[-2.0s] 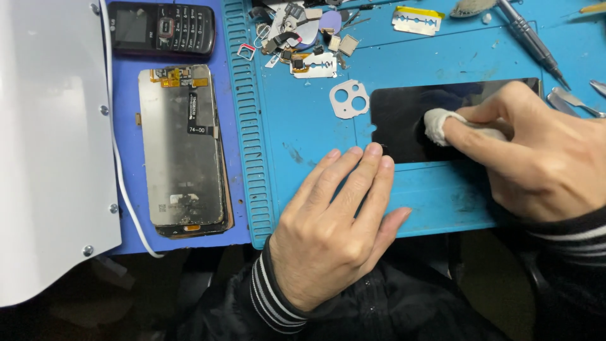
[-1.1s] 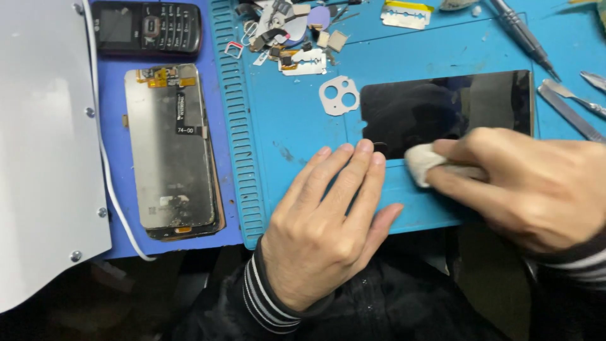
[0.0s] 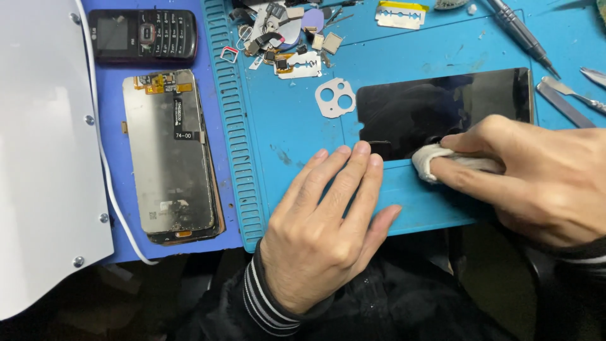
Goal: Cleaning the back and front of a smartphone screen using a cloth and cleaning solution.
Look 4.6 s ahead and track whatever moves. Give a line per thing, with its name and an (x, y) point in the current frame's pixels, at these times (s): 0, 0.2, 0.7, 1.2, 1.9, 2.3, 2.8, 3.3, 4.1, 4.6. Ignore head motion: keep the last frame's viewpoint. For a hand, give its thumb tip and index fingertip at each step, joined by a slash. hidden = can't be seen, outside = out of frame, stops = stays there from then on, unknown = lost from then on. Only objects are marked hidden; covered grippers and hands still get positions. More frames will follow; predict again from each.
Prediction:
white cleaning cloth: (435, 161) (459, 158) (470, 165) (462, 158) (481, 159) (541, 151) (508, 134) (407, 131) (493, 144) (471, 153)
right hand: (495, 182)/(436, 159) (511, 192)/(462, 167) (510, 190)/(462, 168) (527, 175)/(459, 158) (497, 180)/(514, 155) (521, 162)/(510, 124) (517, 165)/(506, 141) (436, 148)/(415, 123) (528, 170)/(504, 142) (498, 176)/(476, 149)

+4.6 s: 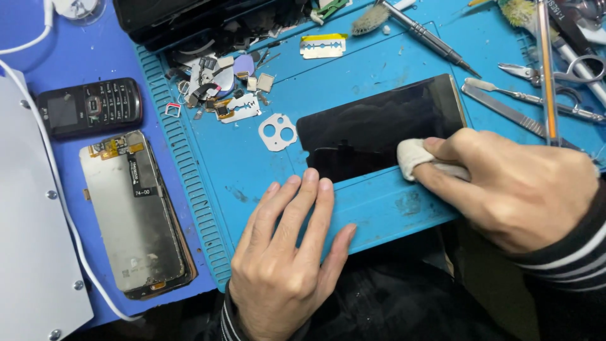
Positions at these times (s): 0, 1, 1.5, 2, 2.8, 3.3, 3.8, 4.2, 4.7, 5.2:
white cleaning cloth: (417, 157) (466, 155) (495, 122) (447, 125) (478, 131) (491, 140) (495, 156) (512, 147) (501, 148) (440, 163)
black smartphone screen panel: (383, 130) (383, 130) (383, 130) (383, 130) (401, 182) (408, 181) (412, 195) (387, 206) (340, 193) (345, 167)
left hand: (349, 228)/(328, 185) (356, 228)/(337, 187) (356, 241)/(339, 200) (359, 198)/(312, 102) (350, 240)/(381, 216) (351, 233)/(349, 247) (393, 289)/(381, 211) (351, 228)/(349, 220) (319, 185)/(305, 140) (400, 245)/(391, 201)
right hand: (444, 174)/(421, 153) (502, 176)/(473, 156) (525, 159)/(503, 129) (459, 135)/(442, 126) (478, 156)/(467, 130) (501, 160)/(486, 135) (501, 185)/(483, 152) (498, 162)/(501, 136) (489, 166)/(495, 142) (481, 197)/(447, 162)

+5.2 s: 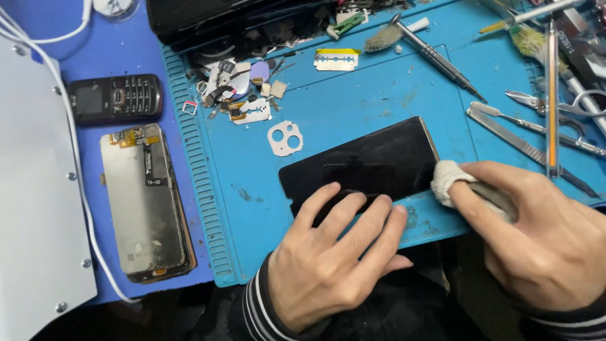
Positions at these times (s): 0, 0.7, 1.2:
white cleaning cloth: (450, 181) (433, 180) (436, 155)
left hand: (406, 252)/(400, 209) (374, 223)/(391, 195) (378, 223)/(390, 198)
right hand: (487, 217)/(456, 181) (457, 211)/(437, 177) (459, 180)/(444, 145)

